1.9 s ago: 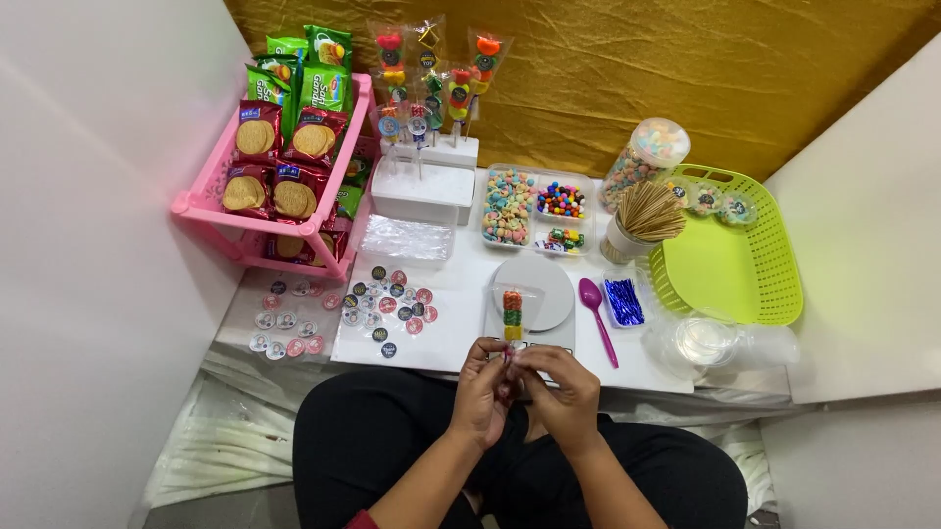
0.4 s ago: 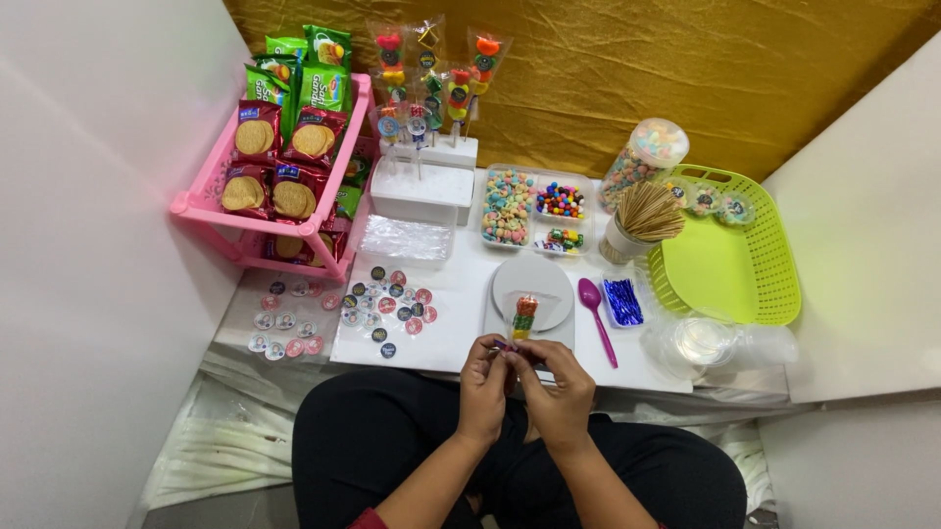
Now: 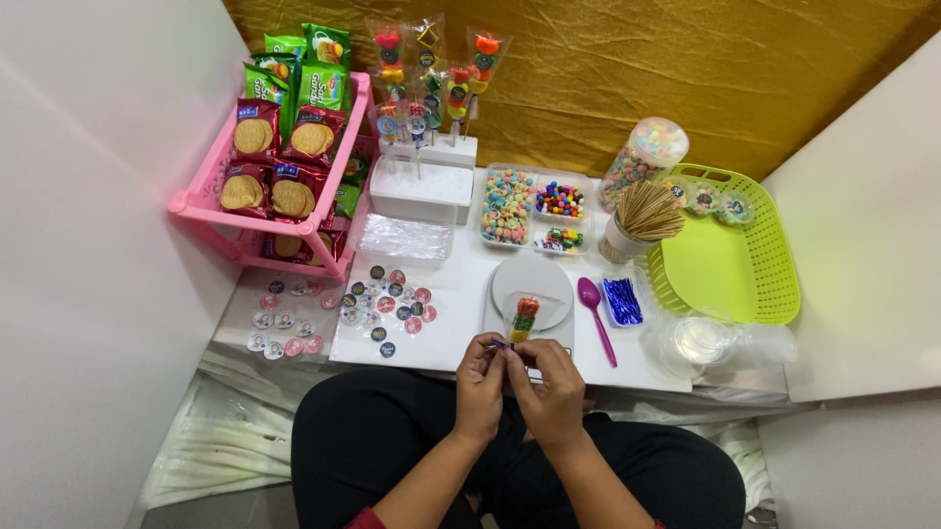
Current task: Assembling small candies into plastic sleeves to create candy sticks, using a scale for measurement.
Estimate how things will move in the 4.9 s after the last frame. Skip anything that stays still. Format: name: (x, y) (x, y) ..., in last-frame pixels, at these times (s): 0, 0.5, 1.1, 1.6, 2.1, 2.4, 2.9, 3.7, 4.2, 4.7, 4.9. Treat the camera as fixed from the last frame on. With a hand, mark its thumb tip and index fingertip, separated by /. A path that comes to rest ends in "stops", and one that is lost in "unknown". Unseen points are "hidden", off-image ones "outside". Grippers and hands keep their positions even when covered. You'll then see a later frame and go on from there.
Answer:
candy stick in clear plastic sleeve: (522, 325) (511, 321) (518, 324) (526, 325) (537, 341) (543, 348) (512, 316) (523, 321) (548, 344) (517, 316) (521, 318)
blue metallic twist tie: (501, 345) (508, 344) (509, 349) hidden hidden hidden (519, 345) (525, 350) stops
left hand: (507, 354)/(507, 341) (503, 348)/(509, 336) (509, 349)/(512, 338) (513, 350)/(502, 344) (521, 354)/(522, 348) (528, 364)/(529, 363) (510, 349)/(513, 341) (519, 356)/(523, 349) (528, 354)/(527, 362) (514, 351)/(520, 342) (517, 352)/(524, 343)
right hand: (508, 357)/(515, 348) (518, 355)/(516, 351) (519, 354)/(516, 340) (518, 349)/(522, 344) (528, 350)/(526, 330) (535, 351)/(534, 351) (523, 361)/(519, 343) (531, 353)/(536, 343) (540, 357)/(546, 365) (535, 360)/(529, 341) (534, 356)/(532, 344)

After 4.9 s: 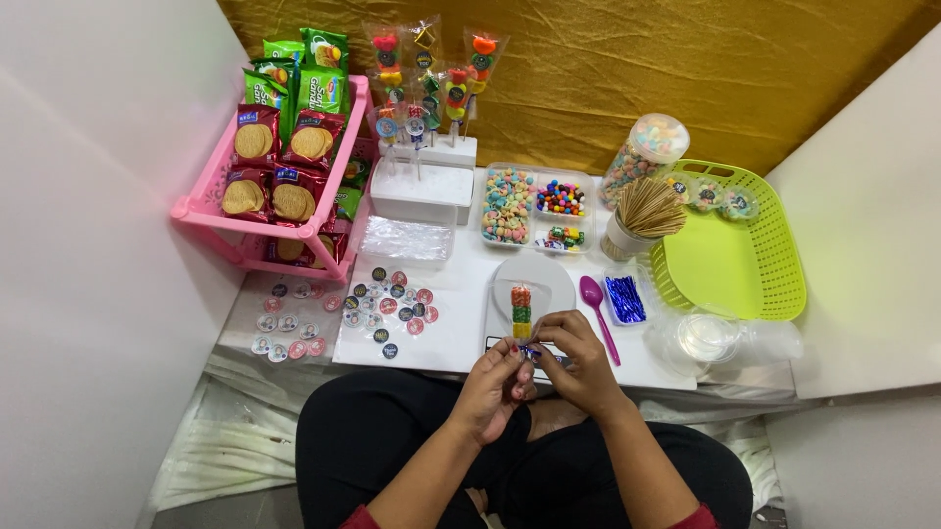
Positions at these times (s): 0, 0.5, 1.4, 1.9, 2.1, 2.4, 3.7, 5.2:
candy stick in clear plastic sleeve: (520, 316) (531, 324) (519, 316) (539, 327) (543, 333) (523, 319) (536, 348) (535, 326)
left hand: (517, 351)/(524, 341) (524, 353)/(528, 355) (516, 350)/(524, 347) (521, 351)/(521, 356) (526, 355)/(526, 358) (515, 348)/(515, 348) (544, 369)/(531, 332) (537, 357)/(518, 332)
right hand: (534, 354)/(531, 342) (535, 348)/(529, 350) (528, 359)/(527, 347) (540, 354)/(533, 340) (546, 353)/(534, 355) (538, 361)/(531, 336) (553, 329)/(547, 323) (539, 312)/(552, 290)

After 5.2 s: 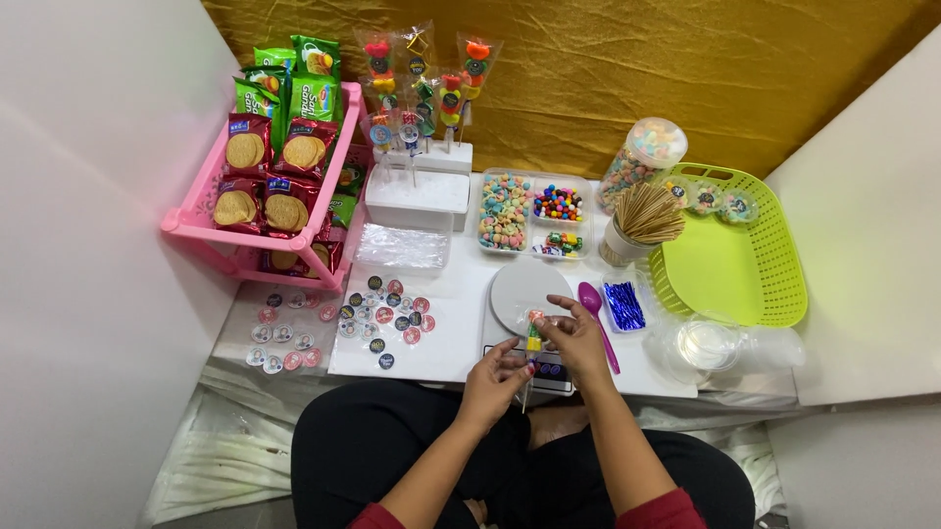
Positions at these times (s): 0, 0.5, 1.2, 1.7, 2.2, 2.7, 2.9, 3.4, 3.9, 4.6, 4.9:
candy stick in clear plastic sleeve: (534, 336) (533, 305) (531, 302) (533, 302) (532, 302) (532, 302) (534, 301) (538, 294) stops
blue metallic twist tie: (531, 363) (531, 323) hidden hidden hidden hidden hidden hidden (540, 314) stops
round white sticker: hidden hidden hidden hidden hidden hidden hidden (524, 330) (529, 333) (538, 297) (537, 289)
left hand: (536, 369)/(516, 343) (525, 365)/(522, 337) (394, 322)/(397, 307) (368, 320)/(361, 311) (369, 315)/(363, 313) (368, 310)/(364, 310) (393, 306)/(388, 303) (515, 330)/(513, 325) (518, 315)/(518, 319) (529, 296)/(527, 286) (529, 288)/(525, 276)
right hand: (537, 322)/(551, 299) (532, 294)/(543, 271) (528, 314)/(534, 296) (529, 315)/(534, 297) (528, 314)/(534, 297) (529, 314)/(535, 296) (531, 314)/(538, 293) (530, 323)/(532, 311) (536, 330)/(534, 324) (547, 299)/(546, 302) (549, 294)/(548, 301)

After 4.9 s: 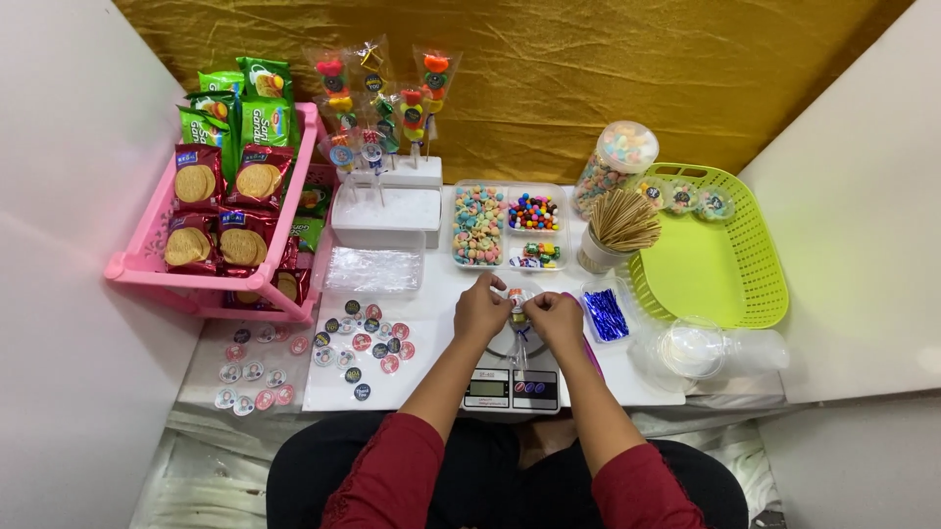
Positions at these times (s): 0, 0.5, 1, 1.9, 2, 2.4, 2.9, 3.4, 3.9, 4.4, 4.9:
candy stick in clear plastic sleeve: (518, 312) (518, 312) (518, 315) (509, 351) (511, 358) (508, 375) (509, 374) (506, 369) (515, 391) (489, 357) (479, 353)
blue metallic twist tie: (520, 334) (521, 331) (522, 337) (506, 380) (509, 387) (508, 407) (506, 403) hidden hidden hidden (485, 387)
round white sticker: (516, 304) (517, 304) (517, 307) (511, 341) (511, 348) (509, 363) (510, 360) (507, 360) (516, 379) (490, 350) (481, 343)
left hand: (508, 305)/(502, 293) (510, 308)/(502, 296) (504, 315)/(493, 303) (502, 335)/(503, 336) (504, 344)/(503, 338) (503, 350)/(507, 356) (500, 353)/(506, 348) (517, 375)/(501, 353) (535, 401)/(522, 377) (503, 358)/(487, 345) (495, 358)/(473, 334)
right hand: (529, 308)/(529, 315) (524, 312)/(532, 299) (519, 314)/(537, 300) (518, 335)/(522, 321) (517, 339)/(521, 327) (512, 351)/(513, 341) (509, 351)/(511, 343) (536, 338)/(532, 333) (508, 357)/(513, 358) (486, 408)/(490, 383) (506, 387)/(501, 345)

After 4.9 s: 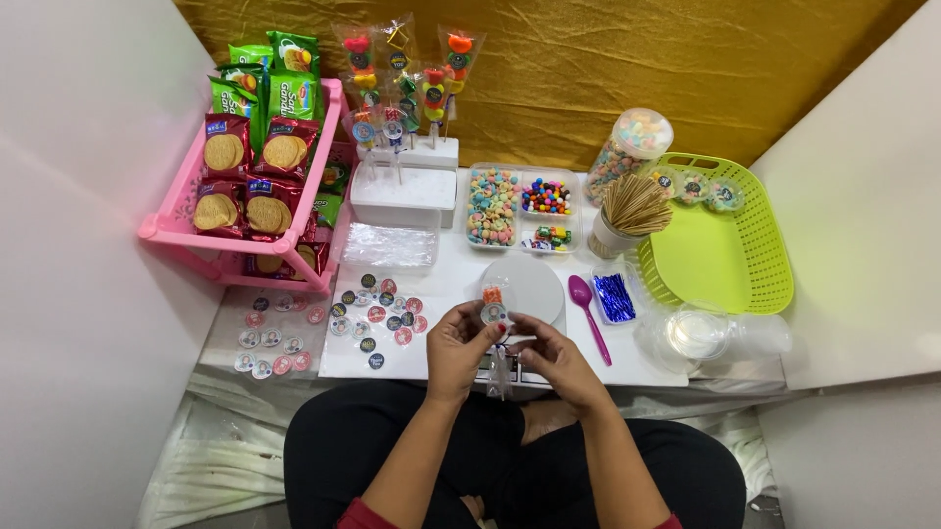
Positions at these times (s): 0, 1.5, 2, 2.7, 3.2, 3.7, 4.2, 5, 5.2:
candy stick in clear plastic sleeve: (494, 317) (519, 330) (518, 342) (523, 333) (527, 342) (510, 319) (523, 309) (495, 174) (456, 140)
blue metallic twist tie: (498, 348) (517, 360) (514, 370) hidden hidden hidden (515, 337) (462, 229) (451, 207)
round white sticker: (494, 313) (519, 325) (518, 336) (523, 330) (529, 339) (510, 316) (524, 305) (497, 170) (457, 136)
left hand: (507, 326)/(487, 304) (522, 338)/(511, 317) (510, 328)/(513, 332) (529, 355)/(517, 329) (535, 362)/(524, 339) (515, 336)/(503, 317) (489, 306)/(488, 287) (475, 272)/(478, 274) (475, 270)/(478, 274)
right hand: (517, 355)/(513, 317) (529, 322)/(533, 302) (517, 332)/(521, 329) (533, 320)/(533, 303) (543, 314)/(535, 309) (501, 369)/(501, 362) (505, 352)/(511, 355) (473, 204)/(475, 199) (440, 169)/(443, 167)

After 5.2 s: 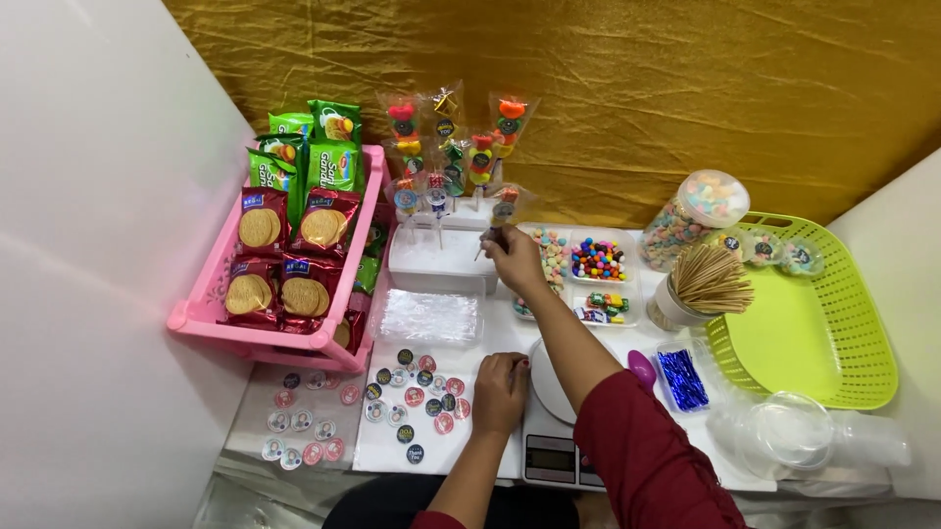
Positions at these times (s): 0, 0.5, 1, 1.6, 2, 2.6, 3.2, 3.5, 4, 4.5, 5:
candy stick in clear plastic sleeve: (501, 215) (468, 207) (469, 207) (462, 208) stops
blue metallic twist tie: (495, 286) (468, 228) (467, 229) (461, 225) stops
round white sticker: (503, 210) (468, 204) (470, 204) (462, 205) stops
bare wooden skewer: hidden hidden hidden hidden hidden (723, 286) (628, 360) (587, 384) (579, 383) (581, 381) (615, 387)
left hand: (523, 360)/(526, 363) (523, 365)/(522, 356) (520, 370)/(521, 359) (520, 366)/(519, 355) (520, 362)/(522, 359) (522, 365)/(522, 363) (532, 370)/(526, 358) (545, 381)/(538, 370) (544, 380)/(542, 368) (537, 375)/(534, 360) (577, 319)/(579, 315)
right hand: (483, 243)/(486, 240) (468, 237)/(471, 235) (467, 238)/(470, 236) (485, 276)/(487, 255) (672, 308)/(672, 292) (727, 288)/(733, 294) (698, 368)/(689, 370) (649, 387)/(645, 389) (565, 418)/(570, 380) stops

